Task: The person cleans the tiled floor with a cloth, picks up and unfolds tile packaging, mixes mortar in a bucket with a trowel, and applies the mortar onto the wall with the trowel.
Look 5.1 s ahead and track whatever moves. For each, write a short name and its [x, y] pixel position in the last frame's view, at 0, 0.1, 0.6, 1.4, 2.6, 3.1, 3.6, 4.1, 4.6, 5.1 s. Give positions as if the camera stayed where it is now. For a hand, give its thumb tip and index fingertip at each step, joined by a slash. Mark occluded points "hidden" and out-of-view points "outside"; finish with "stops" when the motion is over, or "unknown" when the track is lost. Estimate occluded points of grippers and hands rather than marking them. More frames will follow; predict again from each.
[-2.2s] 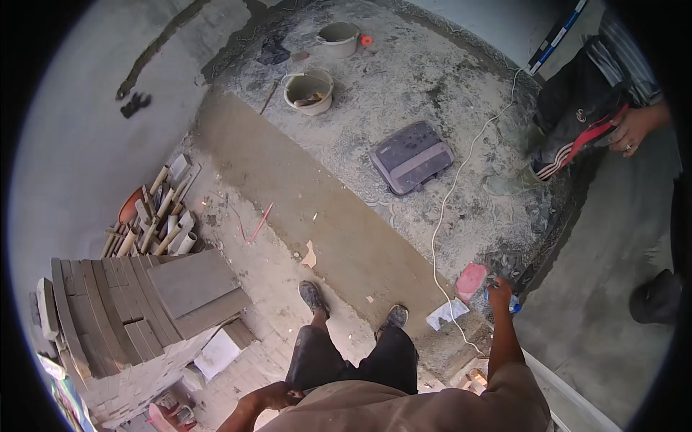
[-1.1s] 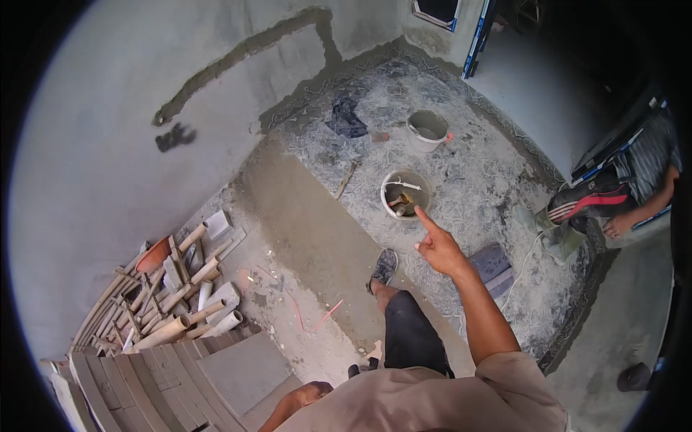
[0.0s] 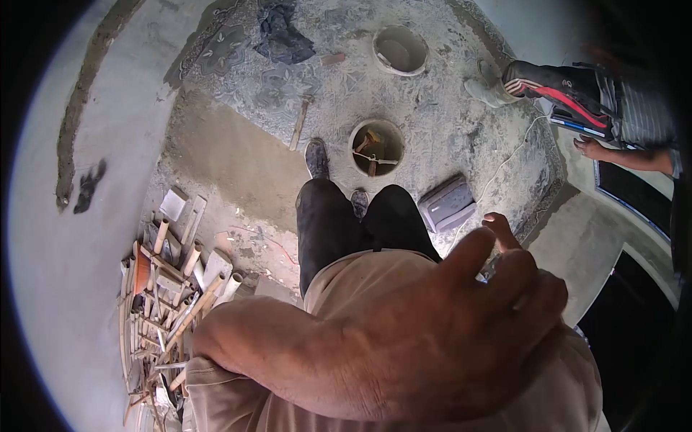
white bucket with tools inside: [376, 148] [376, 148] [377, 149] [423, 115] hidden hidden hidden hidden hidden hidden
dark blue cloth: [281, 36] [281, 36] [281, 36] [281, 36] [273, 34] [274, 11] outside [258, 14] [216, 54] [202, 72]
left hand: [505, 339]/[528, 304] [529, 324]/[545, 274] [339, 210]/[323, 190] [346, 204]/[330, 187] [217, 79]/[213, 80] unknown
right hand: [479, 222]/[479, 216] [468, 215]/[468, 209] [391, 158]/[395, 162] [439, 116]/[439, 119] [277, 34]/[273, 19] unknown

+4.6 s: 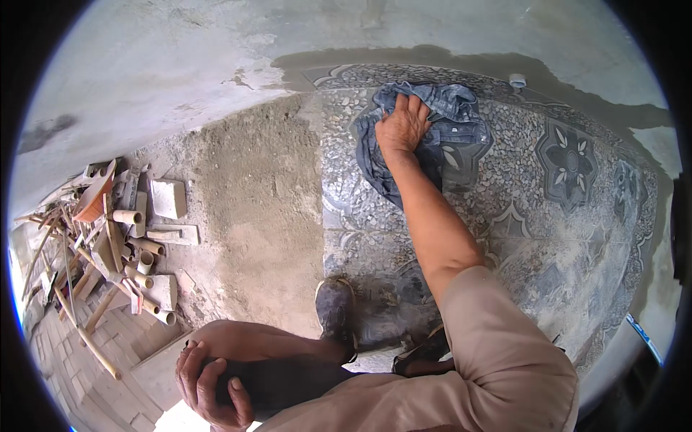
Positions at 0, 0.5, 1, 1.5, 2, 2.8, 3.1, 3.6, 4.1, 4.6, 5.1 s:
dark blue cloth: [416, 135] [350, 172] [347, 240] [464, 245] [542, 267] [444, 367] outside outside outside outside [331, 412]
left hand: [235, 380]/[219, 365] [239, 378]/[225, 359] [269, 359]/[258, 339] [306, 361]/[299, 342] [315, 384]/[307, 368] [347, 376]/[322, 328] [360, 325]/[345, 274] [260, 266]/[272, 265] [169, 326]/[225, 326] [192, 276]/[341, 224] [52, 203]/[82, 220]
right hand: [385, 117]/[398, 100] [372, 149]/[382, 126] [337, 228]/[328, 205] [439, 230]/[448, 211] [535, 239]/[544, 239] [466, 231]/[440, 212] [521, 295]/[492, 264] [491, 314]/[517, 257] [577, 331]/[561, 315] [531, 322]/[549, 272] [514, 246]/[526, 195]

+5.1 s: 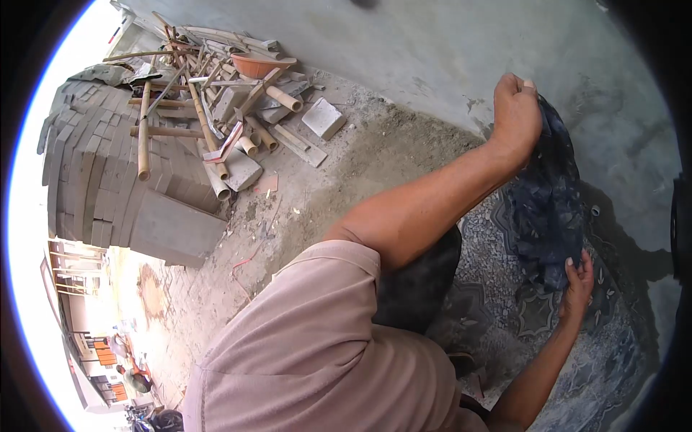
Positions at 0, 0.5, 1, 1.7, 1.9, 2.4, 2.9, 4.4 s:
dark blue cloth: [546, 200] [563, 269] [560, 247] [567, 368] [534, 353] [498, 371] outside hidden
left hand: [530, 86]/[532, 100] [571, 191]/[565, 181] [562, 169]/[562, 164] [541, 176]/[539, 172] [576, 242]/[582, 240] [497, 360]/[511, 348] [227, 198]/[232, 199] [158, 182]/[166, 185]
right hand: [569, 261]/[579, 248] [615, 301]/[623, 305] [553, 238]/[575, 241] [562, 366]/[568, 371] [529, 357]/[531, 364] [522, 381]/[529, 373] unknown

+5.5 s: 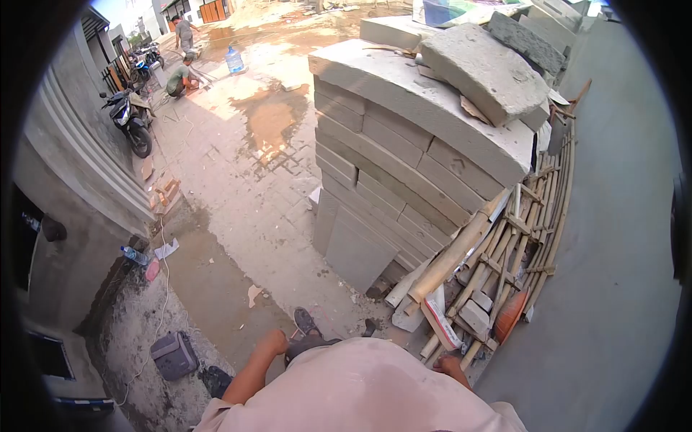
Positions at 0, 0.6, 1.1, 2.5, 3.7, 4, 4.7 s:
plain brown cardboard strip: [147, 170] [147, 170] [147, 170] [147, 170] [148, 168] [145, 161] [198, 84]
left hand: [288, 340]/[282, 342] [198, 268]/[199, 271] [196, 219]/[197, 223] [161, 162]/[161, 164] [146, 175]/[149, 179] [143, 168]/[143, 172] [180, 83]/[183, 83]
right hand: [436, 360]/[436, 358] [329, 250]/[332, 250] [255, 159]/[257, 160] [219, 105]/[219, 107] [192, 107]/[193, 108] [188, 105]/[189, 107] [214, 72]/[217, 74]

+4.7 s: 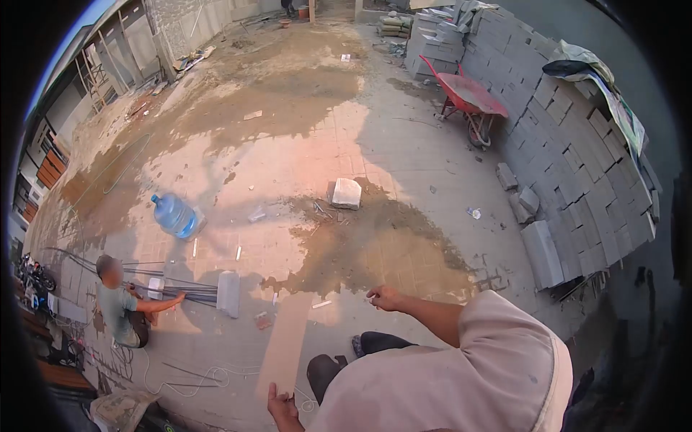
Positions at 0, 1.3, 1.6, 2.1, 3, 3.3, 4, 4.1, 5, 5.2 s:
plain brown cardboard strip: [284, 346] [342, 138] [341, 132] [414, 88] [533, 161] [553, 203] [615, 297] [620, 302] [623, 311] [626, 319]
left hand: [286, 396]/[273, 383] [329, 134]/[331, 129] [330, 125]/[329, 123] [404, 81]/[408, 81] [519, 146]/[526, 150] [547, 180]/[551, 187] [608, 276]/[611, 282] [612, 282]/[615, 287] [620, 301]/[620, 300] [624, 308]/[623, 307]
right hand: [372, 303]/[370, 299] [471, 197]/[471, 197] [474, 149]/[474, 152] [455, 185]/[456, 190] [531, 238]/[529, 244] [541, 268]/[540, 273] [521, 315]/[522, 315] [542, 337]/[541, 337] [575, 376]/[576, 374] [598, 372]/[597, 371]

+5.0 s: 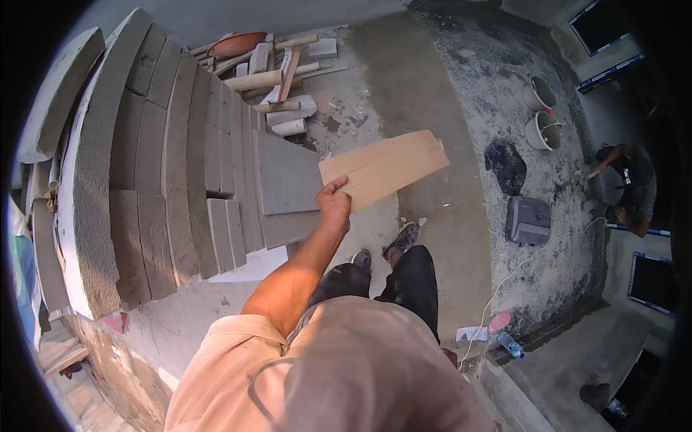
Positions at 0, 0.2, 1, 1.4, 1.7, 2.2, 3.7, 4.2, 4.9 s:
plain brown cardboard strip: [384, 170] [418, 134] [378, 33] [308, 33] [302, 42] [307, 34] [263, 6] outside outside
red and white printed tile packaging: [289, 75] [289, 75] [289, 75] [289, 75] [289, 75] [280, 61] outside outside outside
left hand: [346, 199]/[344, 179] [379, 159]/[375, 144] [352, 54]/[346, 49] [295, 50]/[290, 45] [299, 48]/[288, 51] [300, 36]/[298, 47] [240, 3]/[247, 11] outside/[257, 3] outside
right hand: [436, 350]/[434, 348] [478, 284]/[476, 281] [406, 32]/[408, 38] [363, 18]/[365, 20] [307, 37]/[309, 38] [298, 33]/[294, 37] outside outside outside

